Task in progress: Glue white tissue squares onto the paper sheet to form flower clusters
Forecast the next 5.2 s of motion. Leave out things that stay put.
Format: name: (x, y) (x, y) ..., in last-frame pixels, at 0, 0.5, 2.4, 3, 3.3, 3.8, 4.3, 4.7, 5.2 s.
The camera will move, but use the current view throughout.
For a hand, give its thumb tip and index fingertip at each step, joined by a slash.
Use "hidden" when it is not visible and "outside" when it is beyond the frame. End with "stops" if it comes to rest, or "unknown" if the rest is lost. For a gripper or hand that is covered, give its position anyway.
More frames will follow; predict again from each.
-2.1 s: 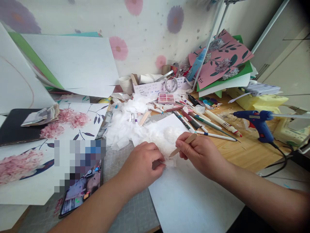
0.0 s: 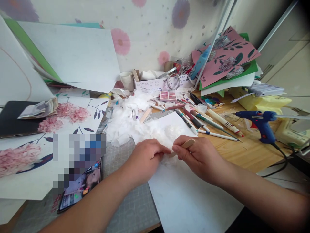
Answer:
wooden craft stick: (182, 148) (177, 146) hidden (198, 146) (190, 147) (180, 150) (177, 150) (194, 140) (181, 145)
left hand: (163, 153)/(173, 155) (165, 154)/(166, 153) (165, 185)/(173, 159) (165, 177)/(169, 158) (166, 178)/(169, 158) stops

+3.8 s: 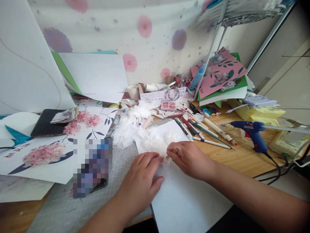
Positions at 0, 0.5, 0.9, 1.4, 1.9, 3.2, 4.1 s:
wooden craft stick: (173, 153) (171, 153) (185, 145) (175, 149) (182, 145) (190, 149) (191, 177)
left hand: (160, 178)/(164, 161) (162, 179)/(165, 162) (161, 179)/(165, 164) (161, 179)/(165, 162) (161, 177)/(165, 161) (163, 158)/(167, 158) (164, 159)/(168, 158)
right hand: (168, 152)/(169, 158) (166, 151)/(167, 156) (182, 140)/(183, 154) (171, 146)/(175, 158) (178, 142)/(179, 151) (187, 146)/(187, 156) (184, 176)/(179, 177)

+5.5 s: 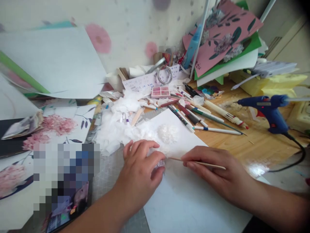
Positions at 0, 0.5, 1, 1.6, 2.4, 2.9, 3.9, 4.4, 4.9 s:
wooden craft stick: (198, 163) hidden hidden hidden hidden (217, 145) (208, 153) (198, 149) (259, 131)
thin white tissue piece: hidden hidden hidden (128, 126) (179, 148) (187, 157) (187, 157) (176, 155) (207, 152)
left hand: (159, 165)/(165, 162) (162, 170)/(163, 165) (161, 170)/(161, 165) (161, 172)/(163, 164) (158, 165)/(164, 163) stops

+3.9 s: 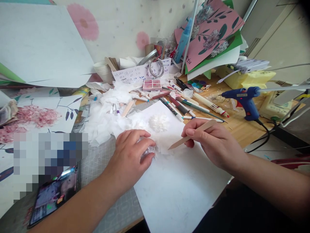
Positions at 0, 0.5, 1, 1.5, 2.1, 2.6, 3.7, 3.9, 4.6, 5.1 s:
wooden craft stick: (192, 135) (184, 133) (231, 108) (178, 139) (183, 184) (180, 130) (172, 126) (173, 129) (168, 142) (192, 131)
thin white tissue piece: (167, 143) (164, 139) (189, 129) (157, 144) (159, 151) (160, 146) (153, 149) (155, 151) hidden hidden
left hand: (150, 151)/(154, 147) (150, 151)/(154, 147) (150, 151)/(154, 147) (151, 152)/(154, 147) (149, 151)/(154, 146) (149, 151)/(154, 147) (148, 153)/(152, 147) (150, 153)/(154, 147) (139, 147)/(147, 143) (146, 155)/(155, 146)
right hand: (184, 130)/(185, 142) (174, 133)/(172, 140) (209, 110)/(201, 121) (167, 143)/(166, 147) (175, 177)/(164, 175) (172, 130)/(174, 134) (165, 124)/(169, 127) (163, 131)/(166, 133) (157, 146)/(157, 150) (183, 131)/(180, 136)

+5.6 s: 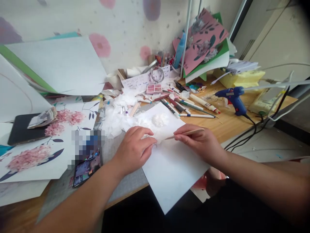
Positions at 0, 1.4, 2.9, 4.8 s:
wooden craft stick: (184, 134) (174, 148) (210, 141) (241, 50)
white paper sheet with tissue flowers: (169, 153) (169, 153) (169, 153) (166, 90)
left hand: (150, 148)/(158, 147) (145, 148)/(156, 146) (121, 164)/(131, 154) (121, 130)/(122, 124)
right hand: (176, 140)/(175, 141) (167, 150)/(162, 149) (208, 145)/(199, 142) (213, 69)/(215, 81)

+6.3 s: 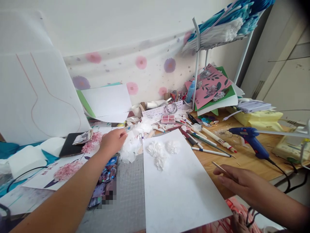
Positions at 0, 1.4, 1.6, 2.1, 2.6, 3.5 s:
wooden craft stick: (223, 170) (183, 157) (184, 156) (184, 160) (179, 150) (185, 150)
small white tissue square: (128, 134) (136, 155) (146, 149) (156, 161) hidden hidden
left hand: (126, 135)/(126, 138) (138, 146)/(137, 146) (144, 150)/(145, 151) (154, 158)/(154, 161) (151, 155)/(152, 157) (125, 145)/(128, 134)
right hand: (215, 173)/(215, 178) (177, 159)/(174, 161) (177, 158)/(175, 160) (178, 163)/(173, 163) (173, 151)/(171, 152) (178, 151)/(175, 151)

